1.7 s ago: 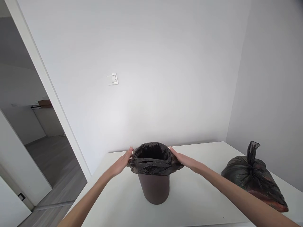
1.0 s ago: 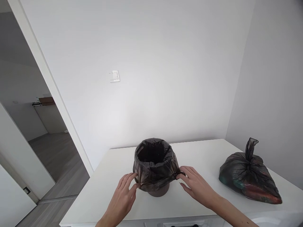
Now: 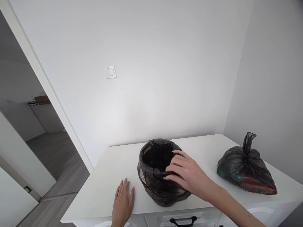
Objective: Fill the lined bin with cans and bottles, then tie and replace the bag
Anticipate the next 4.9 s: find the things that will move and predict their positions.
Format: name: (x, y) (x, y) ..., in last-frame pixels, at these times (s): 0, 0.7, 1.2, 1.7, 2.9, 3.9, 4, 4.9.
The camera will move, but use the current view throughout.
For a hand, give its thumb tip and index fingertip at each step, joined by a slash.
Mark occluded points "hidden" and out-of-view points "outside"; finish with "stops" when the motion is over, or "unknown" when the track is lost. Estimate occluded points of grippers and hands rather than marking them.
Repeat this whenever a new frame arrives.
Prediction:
brown bin with black liner: (161, 172) (169, 175) (165, 175) (164, 174) (171, 162) (183, 147) (174, 151) (169, 152)
left hand: (134, 191)/(130, 181) (134, 189)/(130, 180) (134, 187)/(130, 177) (135, 185)/(130, 175) (134, 186)/(131, 178) stops
right hand: (166, 174)/(166, 175) (208, 182)/(204, 176) (198, 179)/(196, 179) (198, 177)/(195, 179) (178, 169)/(177, 167) (187, 145)/(185, 144) (180, 151)/(178, 150) (177, 154)/(180, 151)

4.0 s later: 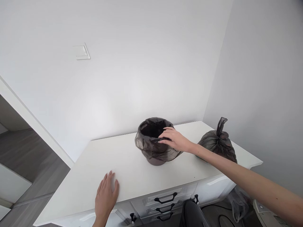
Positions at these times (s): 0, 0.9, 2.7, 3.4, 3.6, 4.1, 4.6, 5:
brown bin with black liner: (156, 141) (151, 143) (183, 124) stops
translucent black trash bag: (218, 147) (218, 147) (209, 155) (153, 171) (155, 171) (155, 171) (161, 170) (163, 176)
left hand: (116, 181)/(114, 174) (117, 182)/(115, 175) (117, 181)/(115, 174) (117, 182)/(115, 175) (117, 182)/(115, 175) (125, 170)/(127, 163) (152, 166)/(157, 167) (157, 170)/(158, 171)
right hand: (161, 140)/(160, 140) (158, 144)/(162, 141) (209, 149)/(215, 151) (161, 169)/(159, 166) (169, 168)/(168, 171) (158, 177)/(158, 166) (154, 181)/(155, 176) (160, 180)/(161, 177)

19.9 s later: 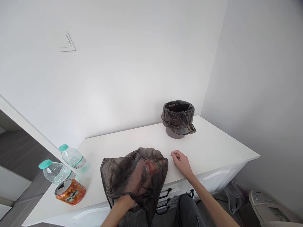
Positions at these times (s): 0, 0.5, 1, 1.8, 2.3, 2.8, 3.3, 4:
translucent black trash bag: (135, 180) (135, 180) (135, 180) (135, 180) (135, 180) (133, 192) (146, 183) (146, 177)
right hand: (172, 153)/(173, 159) (171, 153)/(173, 159) (171, 153)/(173, 160) (171, 153)/(172, 160) (170, 154)/(172, 160) (155, 175)/(148, 169) (171, 183)/(167, 171) (183, 184)/(168, 175)

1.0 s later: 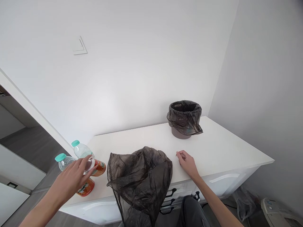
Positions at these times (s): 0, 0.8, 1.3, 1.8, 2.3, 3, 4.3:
translucent black trash bag: (141, 181) (141, 181) (141, 181) (138, 187) (151, 180) (151, 174) (151, 172)
right hand: (176, 152)/(178, 158) (176, 152)/(177, 159) (175, 153)/(177, 159) (159, 173)/(153, 167) (175, 181)/(172, 169) (188, 183)/(173, 173) (165, 173)/(160, 162)

